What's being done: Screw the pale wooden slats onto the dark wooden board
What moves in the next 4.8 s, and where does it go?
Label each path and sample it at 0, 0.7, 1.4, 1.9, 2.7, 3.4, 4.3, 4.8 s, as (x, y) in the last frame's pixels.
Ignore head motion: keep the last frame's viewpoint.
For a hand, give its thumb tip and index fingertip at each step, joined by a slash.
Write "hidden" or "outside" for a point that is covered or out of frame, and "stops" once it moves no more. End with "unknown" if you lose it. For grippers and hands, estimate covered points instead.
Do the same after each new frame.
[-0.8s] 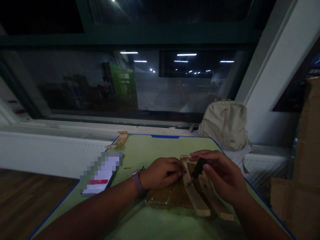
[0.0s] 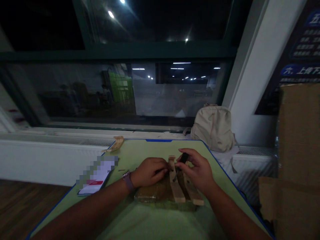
black-handled screwdriver: (182, 162) (192, 157) (192, 158) (193, 158) (192, 158) hidden (144, 156) (140, 148)
pale curved wooden slat: (117, 145) (117, 145) (117, 143) (118, 142) (156, 178) (157, 183) (163, 194) (160, 192)
left hand: (167, 171)/(170, 172) (112, 141)/(110, 140) unknown
right hand: (176, 162)/(180, 152) (193, 145)/(194, 143) (191, 146)/(193, 144) (191, 146)/(193, 144) (192, 148)/(193, 145) (170, 155)/(172, 156) (128, 174)/(131, 179) (117, 167)/(122, 170)

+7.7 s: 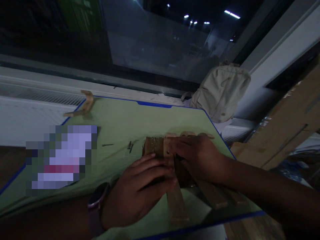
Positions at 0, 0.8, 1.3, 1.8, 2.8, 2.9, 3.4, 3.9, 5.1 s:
black-handled screwdriver: hidden hidden hidden hidden hidden hidden (211, 137) (209, 129) (194, 131)
pale curved wooden slat: (173, 181) (177, 180) (182, 182) (191, 188) (183, 185) (183, 185) (175, 174) stops
small metal screw: (169, 153) hidden hidden hidden hidden hidden (176, 155) (190, 156) (179, 154)
left hand: (166, 186)/(179, 183) (172, 183)/(180, 178) (180, 183)/(177, 178) (187, 176)/(181, 179) (183, 186)/(175, 178) (182, 188)/(174, 179) (174, 183)/(177, 176) (182, 193)/(177, 174) (179, 191)/(176, 178)

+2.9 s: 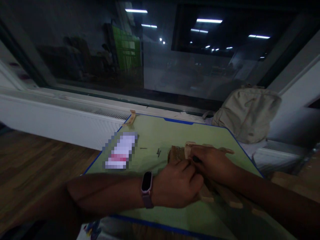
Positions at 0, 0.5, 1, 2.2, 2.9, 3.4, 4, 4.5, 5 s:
black-handled screwdriver: hidden (223, 145) (219, 138) (210, 140) stops
pale curved wooden slat: (202, 187) (195, 176) stops
small metal screw: hidden (195, 156) (205, 153) (198, 155) (199, 156) (199, 156) (199, 156) (199, 156) (190, 159)
left hand: (202, 189)/(194, 181) (194, 182)/(196, 179) (201, 191)/(197, 177) (199, 189)/(196, 180) (198, 191)/(197, 180) (194, 188)/(196, 180) (188, 183)/(197, 182) (182, 182)/(196, 186) (181, 177)/(195, 175)
right hand: (194, 158)/(192, 159) (209, 147)/(205, 145) (223, 133)/(218, 131) (210, 137)/(209, 136) (211, 139)/(209, 129) (212, 135)/(206, 128) (211, 137)/(204, 130) stops

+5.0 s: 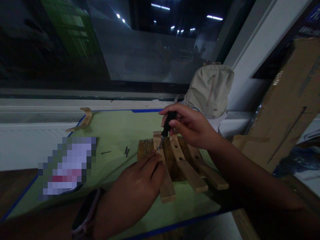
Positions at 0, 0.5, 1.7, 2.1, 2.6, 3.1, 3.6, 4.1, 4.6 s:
left hand: (148, 175)/(164, 166) (152, 176)/(165, 169) (164, 174)/(166, 168) (162, 174)/(166, 166) (164, 174)/(166, 165) (164, 174)/(166, 165) (167, 175)/(166, 166) (167, 176)/(166, 164) (165, 173)/(166, 164)
right hand: (168, 124)/(160, 116) (162, 132)/(163, 122) (168, 130)/(169, 119) (168, 126)/(169, 115) (170, 127)/(163, 117) (171, 123)/(165, 115) (172, 125)/(162, 116) (169, 126)/(162, 111) (169, 127)/(164, 117)

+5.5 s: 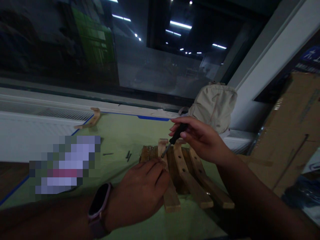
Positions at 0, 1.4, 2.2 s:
left hand: (161, 182)/(167, 174) (163, 187)/(167, 179) (165, 189)/(167, 180)
right hand: (179, 135)/(172, 124) (173, 134)/(175, 124) (175, 138)/(175, 126)

